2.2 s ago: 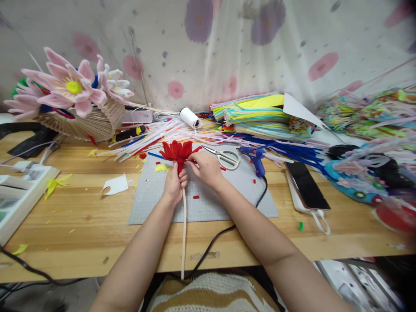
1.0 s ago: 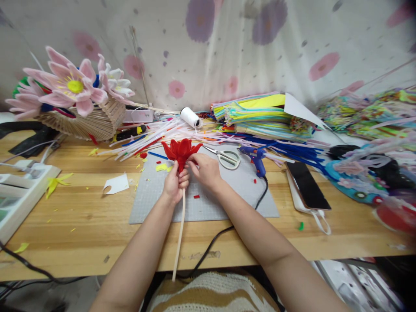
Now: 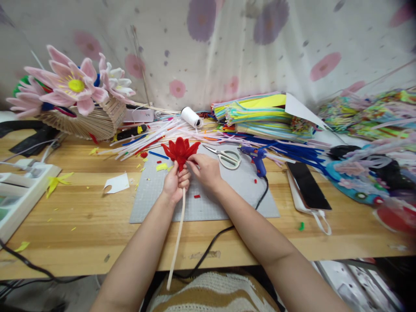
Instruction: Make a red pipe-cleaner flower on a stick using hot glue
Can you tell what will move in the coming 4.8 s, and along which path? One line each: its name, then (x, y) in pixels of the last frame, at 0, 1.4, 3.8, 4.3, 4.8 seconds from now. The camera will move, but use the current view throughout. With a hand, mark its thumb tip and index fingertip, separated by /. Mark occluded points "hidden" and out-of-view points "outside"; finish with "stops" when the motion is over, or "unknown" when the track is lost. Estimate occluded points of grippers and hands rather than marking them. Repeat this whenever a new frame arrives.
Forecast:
red pipe-cleaner flower on a stick: (181, 153) (182, 151) (189, 150) (192, 153) (196, 153)
left hand: (177, 161)/(184, 166) (179, 162)/(179, 168) (191, 155)/(192, 162) (190, 159)/(195, 166) (191, 159)/(198, 164)
right hand: (189, 162)/(188, 162) (192, 164)/(189, 163) (197, 149)/(193, 148) (200, 156)/(197, 156) (205, 159)/(203, 158)

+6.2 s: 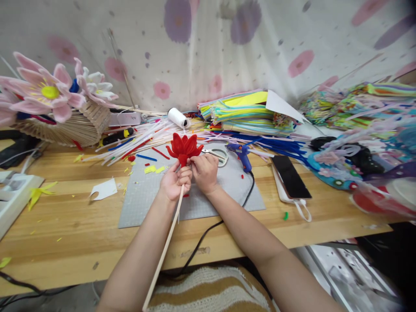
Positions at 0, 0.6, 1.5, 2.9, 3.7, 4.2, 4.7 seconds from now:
left hand: (181, 161)/(185, 161) (184, 159)/(190, 159) (187, 158)/(186, 158) (173, 154)/(173, 166) (176, 155)/(179, 168) (182, 156)/(184, 168) unknown

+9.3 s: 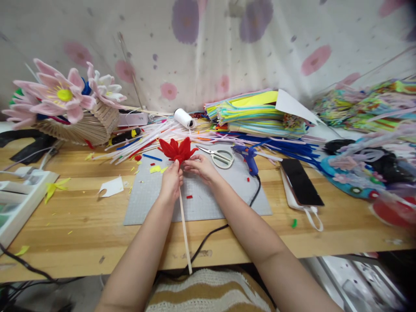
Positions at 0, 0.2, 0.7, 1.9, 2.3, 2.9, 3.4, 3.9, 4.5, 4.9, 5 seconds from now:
red pipe-cleaner flower on a stick: (177, 152) (181, 150) (185, 146) (180, 152) (181, 152) (180, 150) (179, 150) (179, 149) (177, 150) stops
left hand: (179, 159)/(180, 167) (180, 161)/(181, 160) (186, 165)/(183, 157) (179, 156)/(184, 164) (178, 158)/(183, 164) (178, 159)/(181, 162) (177, 156)/(183, 164) (178, 156)/(186, 166) (181, 156)/(183, 164) (180, 156)/(182, 159) (177, 157)/(181, 157)
right hand: (184, 162)/(192, 160) (185, 161)/(187, 161) (183, 155)/(184, 155) (189, 154)/(190, 155) (191, 156)/(191, 158) (188, 157)/(188, 159) (189, 159)/(188, 160) (187, 156)/(189, 158) (183, 157)/(186, 160) (182, 155)/(184, 157) (186, 152)/(186, 153)

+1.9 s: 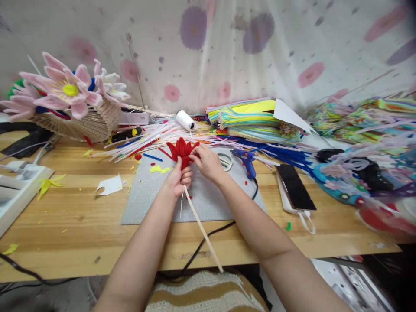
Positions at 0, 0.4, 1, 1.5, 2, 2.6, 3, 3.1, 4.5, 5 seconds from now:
left hand: (181, 156)/(185, 165) (180, 159)/(185, 164) (180, 159)/(183, 163) (179, 156)/(186, 164) (181, 156)/(188, 167) (183, 156)/(186, 164) (182, 157)/(185, 159) (180, 158)/(184, 157) (177, 159)/(178, 161) (177, 160)/(178, 160)

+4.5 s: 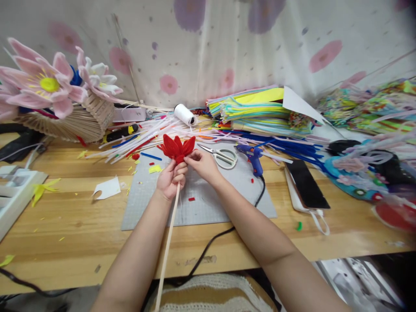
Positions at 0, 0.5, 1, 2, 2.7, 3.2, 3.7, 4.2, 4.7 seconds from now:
right hand: (185, 159)/(186, 161) (185, 158)/(186, 161) (185, 158)/(186, 160) (184, 158)/(187, 160) (184, 157)/(184, 159) (204, 160)/(205, 160) (232, 166)/(233, 165) (183, 171)/(186, 159) (247, 175)/(251, 179)

